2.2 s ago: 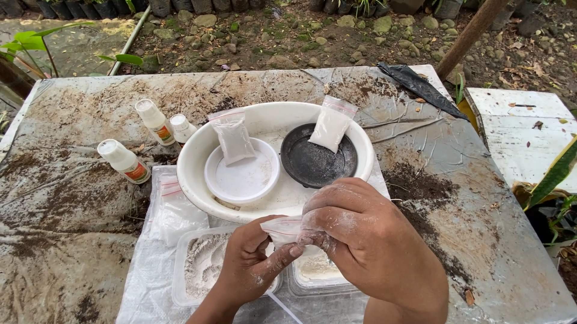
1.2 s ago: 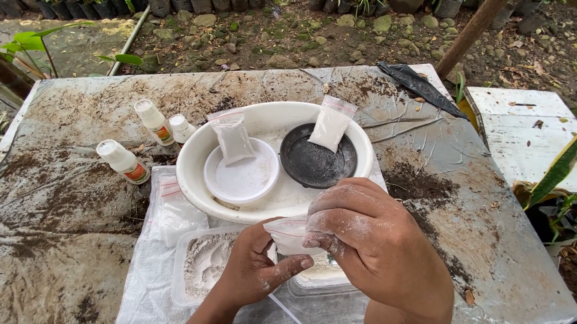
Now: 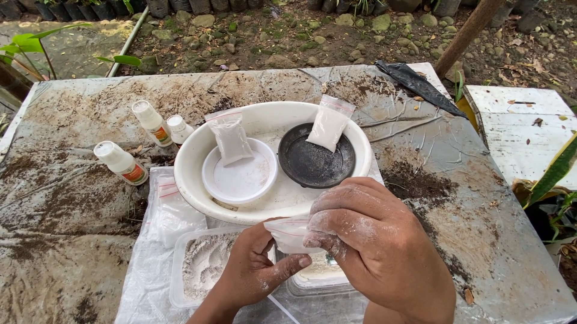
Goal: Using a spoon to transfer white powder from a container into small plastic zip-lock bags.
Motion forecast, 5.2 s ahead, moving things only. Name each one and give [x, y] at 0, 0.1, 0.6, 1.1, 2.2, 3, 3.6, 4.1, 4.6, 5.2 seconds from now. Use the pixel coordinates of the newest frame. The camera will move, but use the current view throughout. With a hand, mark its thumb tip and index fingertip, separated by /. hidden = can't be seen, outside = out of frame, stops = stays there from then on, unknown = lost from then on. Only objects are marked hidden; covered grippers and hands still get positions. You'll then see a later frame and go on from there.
small zip-lock bag of white powder: [292, 236] [293, 231] [291, 228] [292, 231] [284, 240] [292, 232] [293, 231] [297, 230] [297, 229] [292, 204]
left hand: [311, 258]/[311, 229] [305, 253]/[306, 222] [305, 250]/[303, 235] [308, 252]/[304, 236] [313, 257]/[312, 238] [314, 257]/[311, 229] [316, 257]/[310, 234] [301, 249]/[308, 246] [309, 253]/[309, 241] [258, 205]/[276, 196]
right hand: [319, 231]/[316, 229] [315, 226]/[319, 227] [307, 227]/[312, 219] [311, 225]/[313, 220] [317, 232]/[309, 234] [317, 217]/[318, 217] [318, 217]/[319, 221] [316, 215]/[320, 215] [315, 215]/[319, 214] [344, 209]/[352, 201]

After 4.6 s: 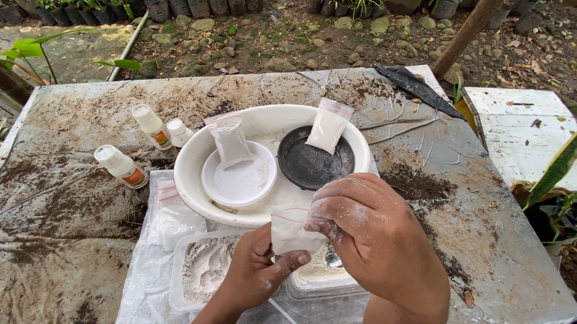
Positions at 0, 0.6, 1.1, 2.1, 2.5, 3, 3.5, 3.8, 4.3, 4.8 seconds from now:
small zip-lock bag of white powder: [296, 231] [291, 207] [288, 205] [282, 201] [278, 199] [281, 199] stops
metal spoon: [333, 257] [333, 257] [357, 246] [342, 259] [325, 260] [336, 271] [355, 257] [341, 258] [347, 255] [348, 259]
left hand: [308, 255]/[308, 243] [258, 207]/[275, 199] [253, 205]/[271, 197] [247, 201]/[263, 192] [245, 199]/[260, 189] [247, 201]/[261, 190] stops
right hand: [313, 217]/[318, 216] [342, 211]/[350, 203] [372, 218]/[392, 202] [357, 238]/[346, 242] [344, 256]/[332, 251] [358, 267]/[343, 262] [390, 252]/[375, 247] [368, 248]/[355, 246] [374, 247]/[361, 243] [372, 251]/[359, 250]

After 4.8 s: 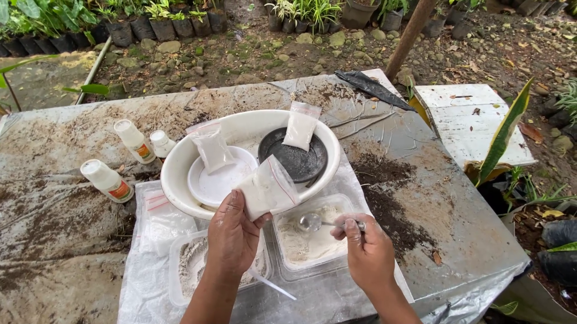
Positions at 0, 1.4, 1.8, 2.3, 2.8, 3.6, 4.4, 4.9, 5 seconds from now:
small zip-lock bag of white powder: [266, 190] [266, 190] [267, 190] [267, 193] [278, 201] [282, 197] [267, 192] stops
metal spoon: [328, 224] [349, 215] [343, 220] [354, 212] [396, 188] [364, 172] [365, 189] [316, 199] [316, 199]
left hand: [236, 192]/[249, 183] [237, 191]/[248, 182] [237, 191]/[249, 183] [239, 192]/[251, 184] [250, 194]/[264, 193] [250, 195]/[259, 192] [224, 187]/[249, 179] stops
right hand: [348, 221]/[338, 223] [366, 220]/[355, 219] [357, 223]/[348, 222] [378, 212]/[364, 215] [428, 201]/[412, 197] [379, 180]/[362, 181] [399, 183]/[386, 187] [341, 180]/[356, 160] [339, 171]/[349, 155]

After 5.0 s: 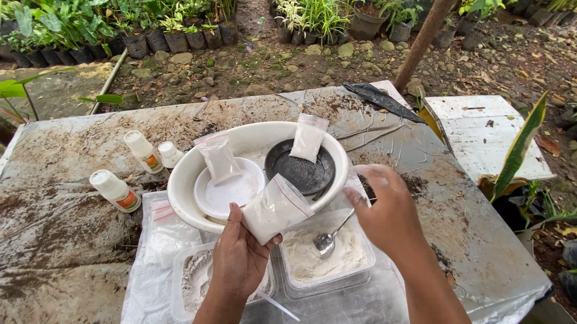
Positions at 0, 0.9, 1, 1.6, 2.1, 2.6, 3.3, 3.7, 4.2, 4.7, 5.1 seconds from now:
small zip-lock bag of white powder: [276, 209] [288, 185] [290, 186] [284, 214] [284, 217] [280, 224] [275, 224] [277, 226] [286, 214] [274, 199] [273, 200]
left hand: [232, 204]/[256, 194] [229, 210]/[248, 192] [231, 209]/[248, 192] [295, 238]/[290, 210] [289, 235]/[294, 221] [275, 230]/[289, 235] [295, 240]/[285, 235] [284, 229]/[287, 231] [295, 237]/[290, 225] [260, 214]/[265, 198] [249, 210]/[267, 197]
right hand: [347, 189]/[358, 171] [303, 179]/[291, 185] [297, 183]/[297, 179] [290, 199]/[292, 196] [290, 201]/[292, 197] [291, 210]/[289, 204] [292, 213]/[283, 209] [290, 210]/[284, 205] [296, 198]/[297, 196] [293, 179]/[296, 177] [282, 195]/[285, 185]

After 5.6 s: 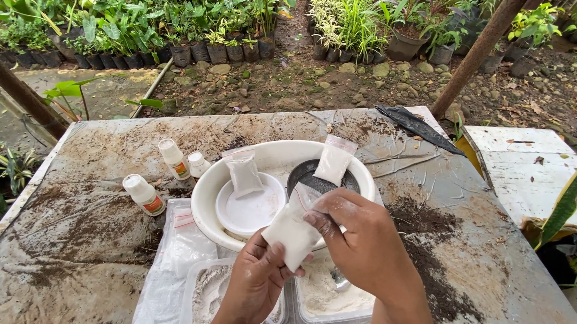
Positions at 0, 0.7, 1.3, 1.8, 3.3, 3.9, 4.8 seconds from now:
small zip-lock bag of white powder: [295, 229] [301, 241] [300, 243] [300, 248] [293, 244] [290, 231] [291, 226]
left hand: [280, 245]/[288, 227] [283, 251]/[306, 247] [293, 262]/[304, 249] [296, 267]/[306, 252] [309, 267]/[303, 253] [301, 259]/[298, 237] [300, 258]/[298, 240]
right hand: [310, 215]/[314, 219] [313, 228]/[309, 225] [309, 230]/[310, 226] [309, 232]/[312, 236] [297, 241]/[300, 233] [335, 205]/[332, 191] [382, 238]/[396, 222]

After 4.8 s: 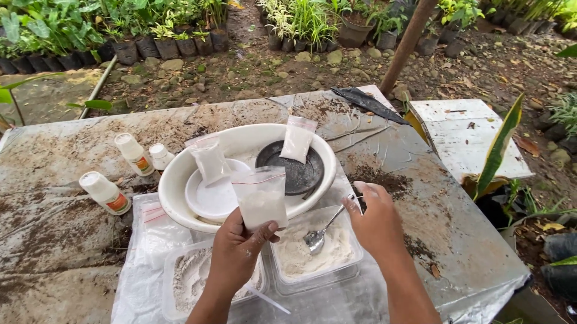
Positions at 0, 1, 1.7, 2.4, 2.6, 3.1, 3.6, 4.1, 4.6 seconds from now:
small zip-lock bag of white powder: [261, 198] [309, 196] [293, 220] [271, 204] [265, 199] [265, 200] [267, 201] [281, 211] [300, 230]
metal spoon: [329, 223] [329, 223] [329, 223] [330, 220] [327, 224] [322, 232] [357, 228] [363, 222] [379, 178]
left hand: [274, 225]/[270, 210] [294, 242]/[275, 199] [295, 248]/[294, 229] [278, 229]/[275, 211] [273, 225]/[269, 213] [275, 227]/[270, 214] [276, 227]/[274, 213] [284, 234]/[281, 222] [294, 251]/[295, 235]
right hand: [345, 199]/[356, 185] [328, 186]/[326, 182] [312, 201]/[311, 196] [343, 196]/[348, 204] [341, 203]/[334, 216] [345, 223]/[335, 227] [379, 216]/[368, 222] [390, 206]/[386, 202] [416, 159]/[412, 155]

